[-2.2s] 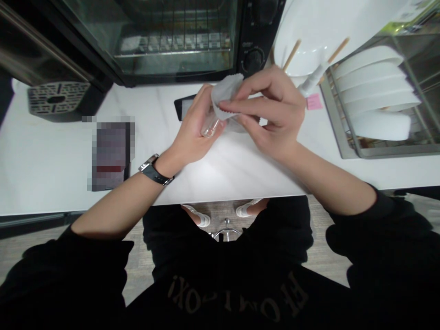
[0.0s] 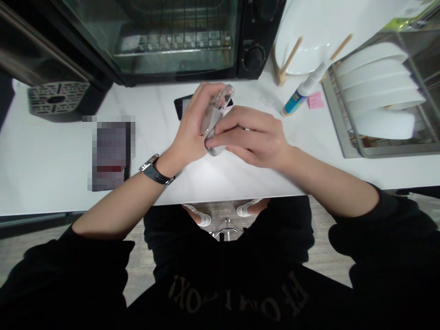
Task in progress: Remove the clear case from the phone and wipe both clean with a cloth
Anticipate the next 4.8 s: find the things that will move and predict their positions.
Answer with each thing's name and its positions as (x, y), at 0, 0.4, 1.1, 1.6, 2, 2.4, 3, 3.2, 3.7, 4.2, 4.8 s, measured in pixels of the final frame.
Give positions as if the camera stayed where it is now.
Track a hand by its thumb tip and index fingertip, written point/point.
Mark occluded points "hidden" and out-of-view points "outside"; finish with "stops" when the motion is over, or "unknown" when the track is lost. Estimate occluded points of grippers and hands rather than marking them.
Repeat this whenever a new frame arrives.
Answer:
clear phone case: (217, 109) (218, 113) (219, 108) (228, 125) (222, 124) (218, 106) (220, 128) (221, 108) (222, 126) (222, 132) (224, 127)
gray cleaning cloth: (215, 133) (242, 103) (218, 126) (239, 96) (234, 97) (225, 111) (228, 103) (217, 125) (226, 105) (222, 114) (226, 106)
left hand: (233, 131)/(233, 97) (228, 125)/(234, 97) (236, 130)/(237, 102) (232, 130)/(237, 113) (229, 126)/(231, 108) (238, 129)/(235, 106) (233, 125)/(234, 103) (236, 135)/(235, 104) (230, 123)/(231, 104) (234, 126)/(236, 109) (232, 122)/(231, 106)
right hand: (231, 145)/(208, 142) (247, 93)/(233, 93) (233, 140)/(215, 137) (250, 93)/(230, 89) (247, 107)/(226, 100) (233, 138)/(215, 134) (238, 121)/(220, 120) (234, 140)/(213, 138) (237, 114)/(220, 112) (234, 122)/(215, 120) (235, 112)/(220, 112)

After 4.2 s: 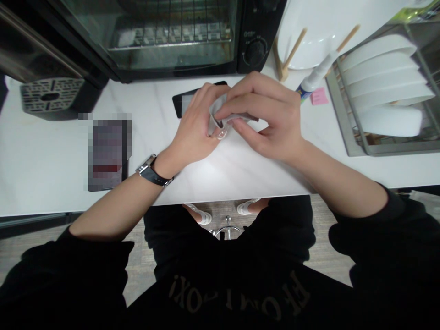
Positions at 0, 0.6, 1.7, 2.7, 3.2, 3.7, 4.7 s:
clear phone case: (222, 130) (225, 124) (213, 122) (216, 120) hidden (222, 137) (227, 147)
gray cleaning cloth: (221, 110) (226, 102) (219, 102) (216, 115) (248, 92) (248, 93) (244, 103)
lilac smartphone: (185, 104) (185, 104) (185, 104) (185, 104) (185, 104) (185, 104) (210, 99)
left hand: (234, 123)/(236, 106) (232, 119)/(231, 102) (235, 125)/(230, 98) (238, 125)/(233, 103) (224, 113)/(223, 89) (227, 120)/(214, 103) (214, 119)/(201, 91)
right hand: (234, 119)/(214, 117) (235, 109)/(219, 108) (234, 119)/(217, 117) (232, 126)/(214, 124) (252, 68)/(240, 73) (248, 72)/(236, 74) (244, 85)/(228, 88)

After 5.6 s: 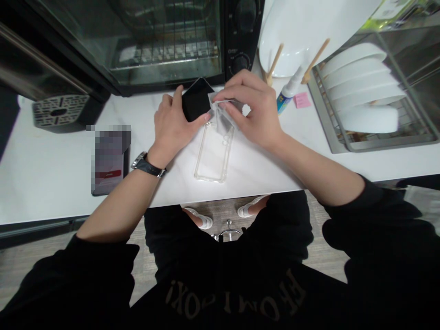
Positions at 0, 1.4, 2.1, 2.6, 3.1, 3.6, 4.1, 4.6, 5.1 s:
gray cleaning cloth: (221, 114) (212, 90) (198, 105) (199, 91) (209, 79) (191, 113) (216, 87) (197, 119) (206, 120)
lilac smartphone: (196, 100) (202, 129) (197, 109) (182, 99) (199, 117) (179, 98) (197, 108) (197, 103) (178, 99)
left hand: (212, 111)/(182, 86) (203, 97)/(234, 118) (179, 81)/(211, 97) (164, 77)/(198, 69) (187, 86)/(212, 86) (156, 80)/(197, 72) (178, 87)/(203, 82) (175, 82)/(215, 89) (157, 79)/(188, 67)
right hand: (222, 101)/(211, 103) (223, 102)/(207, 92) (206, 156)/(174, 126) (207, 142)/(185, 111) (208, 146)/(186, 91) (204, 157)/(179, 139) (208, 143)/(193, 92) (205, 167)/(175, 131) (208, 153)/(185, 112)

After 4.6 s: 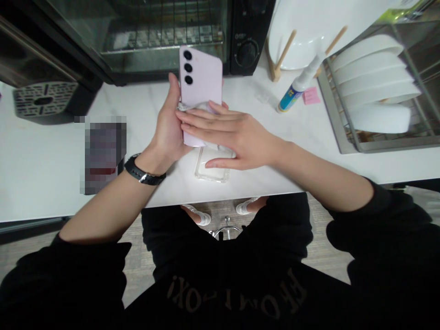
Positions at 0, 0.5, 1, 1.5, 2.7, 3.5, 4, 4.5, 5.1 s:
gray cleaning cloth: (199, 114) (210, 115) (219, 110) (200, 128) (212, 130) (212, 111) (205, 136) (209, 140) (216, 120)
lilac smartphone: (201, 94) (178, 89) (205, 115) (198, 98) (208, 104) (200, 102) (209, 107) (194, 98) (205, 116)
left hand: (175, 70)/(219, 80) (155, 66)/(189, 53) (192, 83)/(221, 84) (181, 73)/(216, 79) (194, 85)/(231, 92) (183, 79)/(211, 76) (193, 88)/(230, 96) (176, 79)/(211, 75) (197, 89)/(223, 89)
right hand: (208, 167)/(175, 126) (211, 151)/(186, 105) (212, 148)/(195, 78) (208, 173)/(174, 137) (208, 170)/(177, 118) (209, 143)/(190, 93) (209, 170)/(178, 106) (207, 160)/(182, 123) (209, 157)/(188, 82)

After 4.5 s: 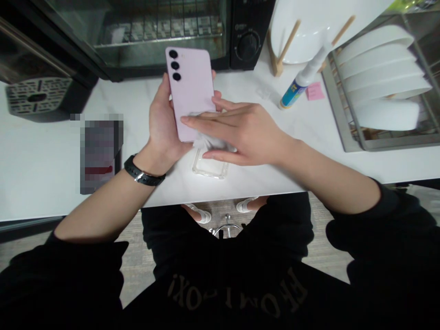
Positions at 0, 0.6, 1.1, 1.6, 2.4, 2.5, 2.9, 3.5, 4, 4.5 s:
gray cleaning cloth: (208, 138) (214, 116) (206, 146) (216, 119) (214, 131) (214, 133) (214, 132) (222, 103) (216, 132) (213, 120)
lilac smartphone: (192, 93) (204, 113) (201, 99) (190, 96) (208, 111) (210, 113) (208, 110) (207, 111) (211, 110) (186, 91)
left hand: (172, 73)/(209, 69) (194, 83)/(222, 84) (183, 74)/(222, 83) (180, 70)/(207, 66) unknown
right hand: (205, 159)/(179, 120) (208, 156)/(184, 76) (205, 170)/(172, 131) (208, 145)/(190, 85) (203, 165)/(178, 107) (204, 166)/(177, 109) (204, 156)/(182, 113) (218, 133)/(199, 66) (205, 163)/(175, 107) (207, 144)/(183, 97)

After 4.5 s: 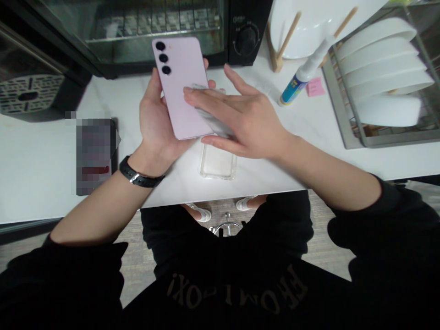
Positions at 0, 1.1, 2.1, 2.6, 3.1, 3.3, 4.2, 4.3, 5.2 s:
gray cleaning cloth: (212, 117) (207, 137) (214, 124) (211, 137) (214, 118) (218, 108) (206, 120) (210, 121) (221, 103)
lilac smartphone: (184, 88) (197, 95) (206, 106) (209, 106) (198, 98) (207, 108) (180, 82) (183, 85) (205, 132)
left hand: (165, 62)/(201, 56) (189, 74)/(219, 72) (187, 79)/(217, 83) (193, 78)/(232, 90) (177, 70)/(209, 75) (186, 71)/(217, 77) (161, 55)/(205, 49) (163, 57)/(199, 45) (210, 81)/(234, 103)
right hand: (205, 143)/(180, 94) (205, 164)/(167, 121) (202, 158)/(178, 95) (206, 167)/(172, 122) (209, 148)/(181, 94) (223, 133)/(186, 86) (201, 158)/(171, 104) (206, 152)/(177, 89) (235, 91)/(198, 53)

